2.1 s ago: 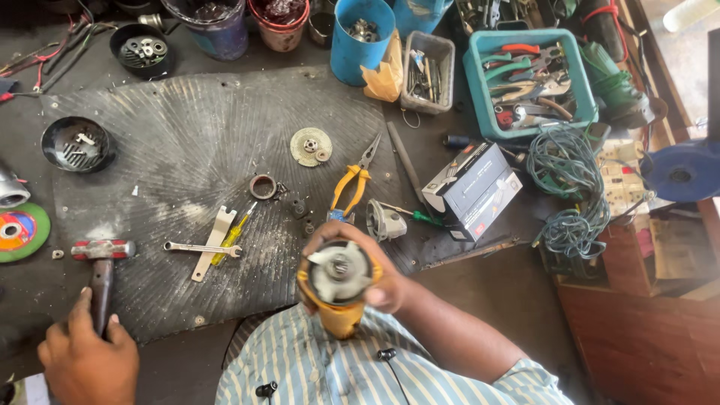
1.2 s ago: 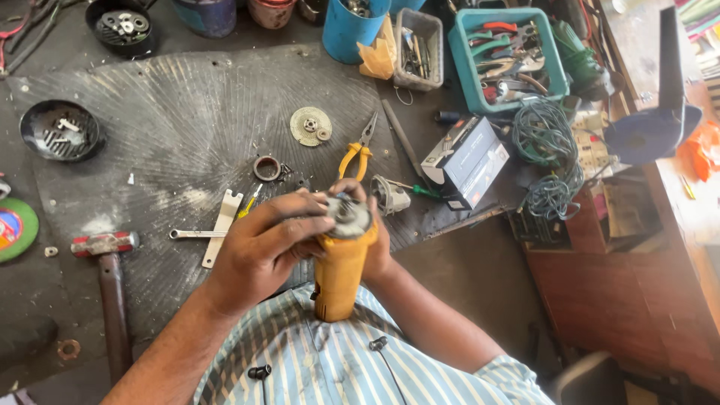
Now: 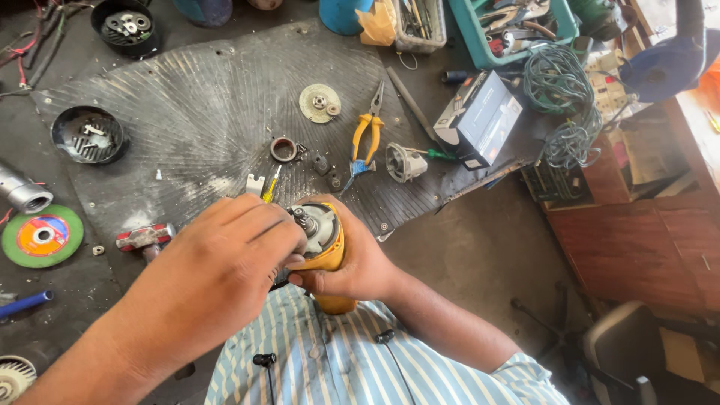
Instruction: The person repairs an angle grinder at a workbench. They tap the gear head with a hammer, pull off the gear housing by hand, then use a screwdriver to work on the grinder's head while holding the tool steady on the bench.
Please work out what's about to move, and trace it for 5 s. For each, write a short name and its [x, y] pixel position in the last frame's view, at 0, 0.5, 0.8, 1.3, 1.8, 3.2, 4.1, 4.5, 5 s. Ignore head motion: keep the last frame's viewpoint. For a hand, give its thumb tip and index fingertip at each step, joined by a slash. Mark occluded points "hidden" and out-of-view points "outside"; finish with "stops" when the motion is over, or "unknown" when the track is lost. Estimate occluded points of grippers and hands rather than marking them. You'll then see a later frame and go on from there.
yellow angle grinder body: [328, 261] [367, 227] [396, 209] [408, 231] [406, 216] [416, 255] [399, 243] [404, 209] [398, 213]
motor armature with white fan: [312, 227] [382, 178] [416, 163] [423, 174] [221, 184] [240, 148] stops
black plastic baffle ring: [333, 236] [374, 203] [393, 201] [393, 237] [399, 215] [390, 271] [366, 274] [369, 225] [356, 212]
left hand: [276, 268]/[294, 242] [330, 232]/[349, 211] [389, 212]/[373, 168] [367, 242]/[336, 243] [176, 199]/[181, 220] [366, 284]/[371, 269] [382, 313]/[361, 294] [369, 255]/[355, 252] [340, 228]/[352, 236]
right hand: [295, 282]/[299, 206] [339, 248]/[341, 176] [378, 236]/[358, 170] [412, 262]/[375, 215] [413, 241]/[380, 193] [414, 286]/[381, 230] [389, 263]/[379, 211] [397, 238]/[393, 173] [396, 239]/[386, 178]

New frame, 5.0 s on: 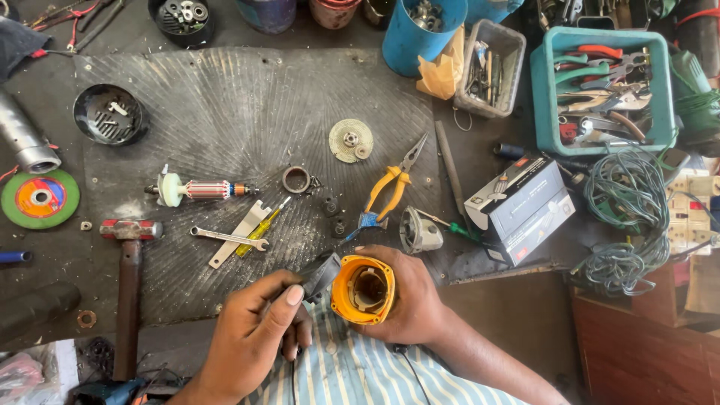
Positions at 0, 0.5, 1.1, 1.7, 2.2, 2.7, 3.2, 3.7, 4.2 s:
yellow angle grinder body: [364, 290] [368, 281] [370, 257] [362, 248] [365, 247] [361, 246] [358, 236] [353, 244] [324, 295]
black plastic baffle ring: [319, 277] [301, 255] [368, 234] [356, 225] [355, 225] [351, 223] [347, 209] [338, 228] [304, 293]
left hand: [292, 292]/[308, 299] [289, 293]/[303, 277] [346, 292]/[368, 249] [324, 270]/[354, 249] [339, 260]/[353, 247] [329, 261]/[349, 248] [335, 247]/[343, 228] [331, 265]/[331, 256] [309, 333]/[318, 270]
right hand: [355, 317]/[363, 250] [356, 310]/[369, 239] [339, 282]/[352, 205] [330, 271]/[339, 196] [340, 275]/[336, 199] [339, 275]/[333, 195] [334, 261]/[341, 178] [330, 290]/[340, 179] [299, 322]/[303, 247]

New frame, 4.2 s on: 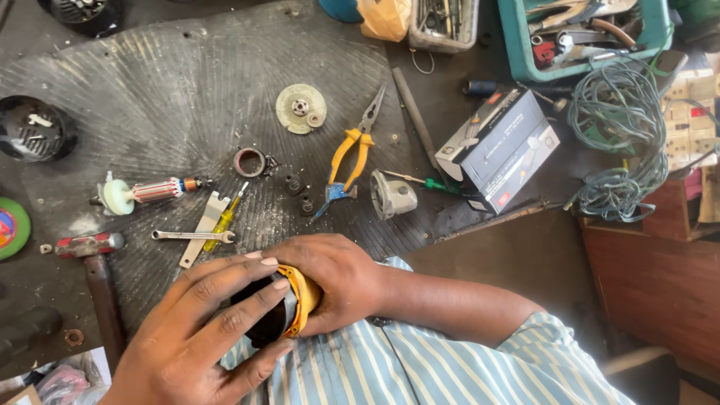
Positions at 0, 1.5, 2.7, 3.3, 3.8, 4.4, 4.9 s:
yellow angle grinder body: [302, 298] [299, 303] [311, 271] [315, 264] [319, 277] [323, 259] [325, 249]
black plastic baffle ring: [270, 308] [264, 313] [284, 280] [275, 263] [290, 271] [300, 261] [305, 240]
left hand: [285, 346]/[279, 283] [268, 362]/[276, 294] [308, 307]/[294, 279] [285, 302]/[277, 273] [290, 317]/[298, 294] [310, 305]/[314, 284] [310, 273]/[314, 257]
right hand: [281, 329]/[268, 255] [278, 333]/[259, 262] [288, 311]/[279, 217] [292, 302]/[300, 193] [286, 303]/[306, 233] [298, 295]/[307, 213] [303, 283]/[296, 208]

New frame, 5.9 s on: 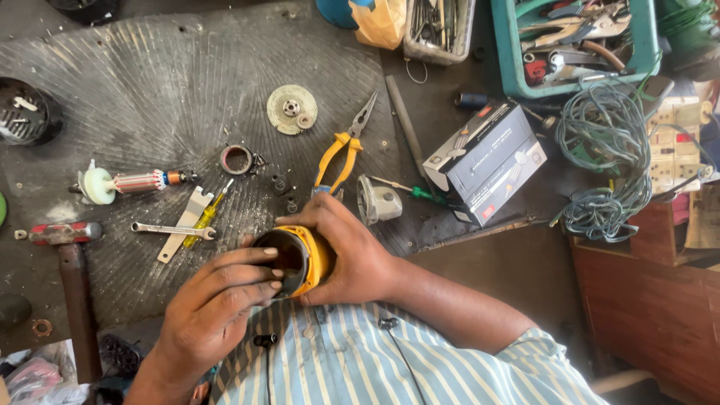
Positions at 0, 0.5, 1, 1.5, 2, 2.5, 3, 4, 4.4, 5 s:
yellow angle grinder body: [312, 260] [315, 267] [321, 232] [350, 273] [362, 313] [335, 278] [330, 277] [357, 266] [349, 262] [342, 264]
black plastic baffle ring: [281, 263] [284, 268] [300, 209] [330, 240] [356, 311] [318, 261] [314, 288] [346, 262] [338, 255] [331, 256]
left hand: [273, 292]/[271, 290] [267, 296]/[270, 291] [306, 265]/[297, 232] [330, 282]/[341, 262] [341, 359]/[349, 349] [320, 308]/[285, 263] [302, 331]/[304, 316] [305, 303]/[320, 280] [298, 292]/[314, 273] [299, 291]/[314, 268]
right hand: [298, 294]/[283, 217] [292, 300]/[294, 224] [299, 268]/[292, 167] [344, 203]/[305, 232] [366, 285]/[319, 287] [334, 217]/[295, 241] [337, 288]/[301, 252] [386, 203]/[310, 248] [369, 194]/[308, 237] [350, 248]/[312, 251]

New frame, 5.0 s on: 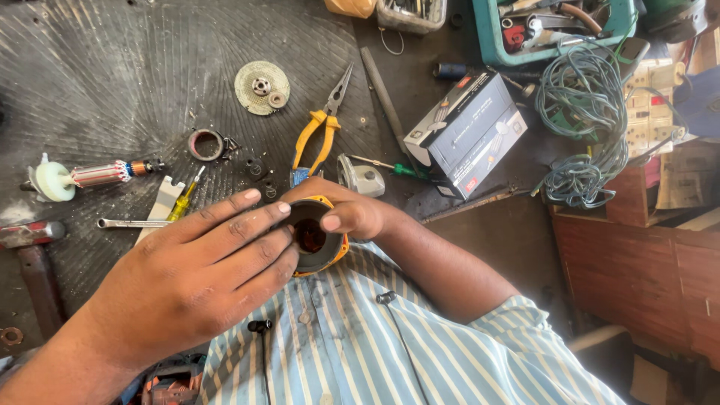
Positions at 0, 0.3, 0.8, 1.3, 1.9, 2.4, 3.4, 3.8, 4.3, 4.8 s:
red-headed hammer with dark handle: [39, 281] [39, 281] [39, 281] [39, 281] [39, 281] [39, 281] [39, 281] [39, 281] [39, 281] [64, 256]
yellow angle grinder body: [323, 243] [316, 244] [327, 228] [324, 222] [329, 236] [322, 219] [324, 279] [297, 290] [313, 277] [324, 190]
black plastic baffle ring: [309, 235] [303, 233] [328, 187] [311, 180] [323, 217] [320, 189] [362, 254] [326, 242] hidden hidden
left hand: [277, 273]/[292, 249] [279, 252]/[300, 236] [312, 213]/[318, 207] [313, 217]/[317, 197] [317, 258]/[296, 221] [307, 226]/[277, 143] [321, 328]/[306, 252] [301, 341]/[277, 258] [319, 328]/[309, 239] [115, 277]/[58, 287]
right hand: [329, 226]/[291, 232] [320, 217]/[267, 211] [347, 203]/[304, 162] [329, 162]/[285, 157] [322, 171]/[299, 197] [320, 239]/[324, 153] [377, 302]/[364, 232] [360, 285]/[335, 263] [360, 235]/[363, 191] [334, 117]/[309, 123]

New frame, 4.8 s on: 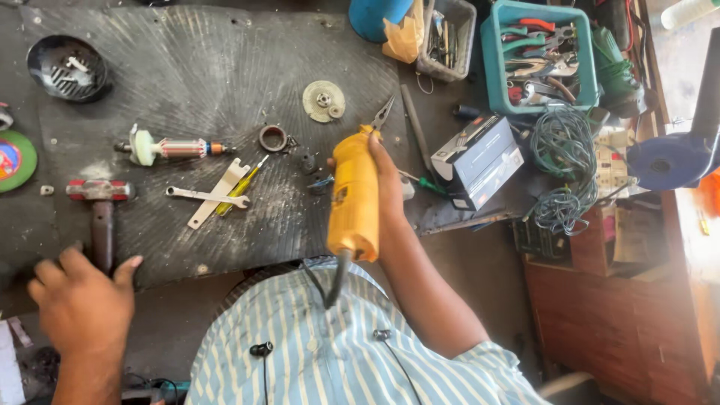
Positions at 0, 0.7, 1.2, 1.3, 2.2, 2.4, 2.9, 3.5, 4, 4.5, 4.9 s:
red-headed hammer with dark handle: [102, 231] [82, 234] [82, 234] [77, 236] [286, 264] [295, 357] [285, 361] [304, 367] [117, 248] [126, 230] [126, 230]
yellow angle grinder body: [354, 197] [320, 163] [319, 172] [314, 177] [325, 160] [328, 160] [333, 159] [333, 161] [374, 199] [406, 230] [361, 241]
black plastic baffle ring: hidden hidden hidden hidden hidden hidden hidden hidden hidden [449, 195] [410, 205]
left hand: [135, 262]/[80, 264] [314, 237]/[333, 211] [139, 255]/[61, 239] [123, 263]/[45, 256] [265, 288]/[254, 267] [276, 328]/[265, 319] [279, 331]/[268, 321] [298, 350]/[279, 338] [132, 286]/[103, 286] [230, 266]/[216, 237] [329, 319]/[314, 250]
right hand: [375, 136]/[348, 140] [363, 93]/[352, 70] [338, 111]/[309, 115] [333, 114]/[304, 120] [354, 89]/[320, 102] [355, 94]/[324, 103] [361, 96]/[326, 106] [361, 100]/[326, 110] [405, 165]/[356, 137] [416, 286]/[392, 178] [381, 292]/[352, 244]

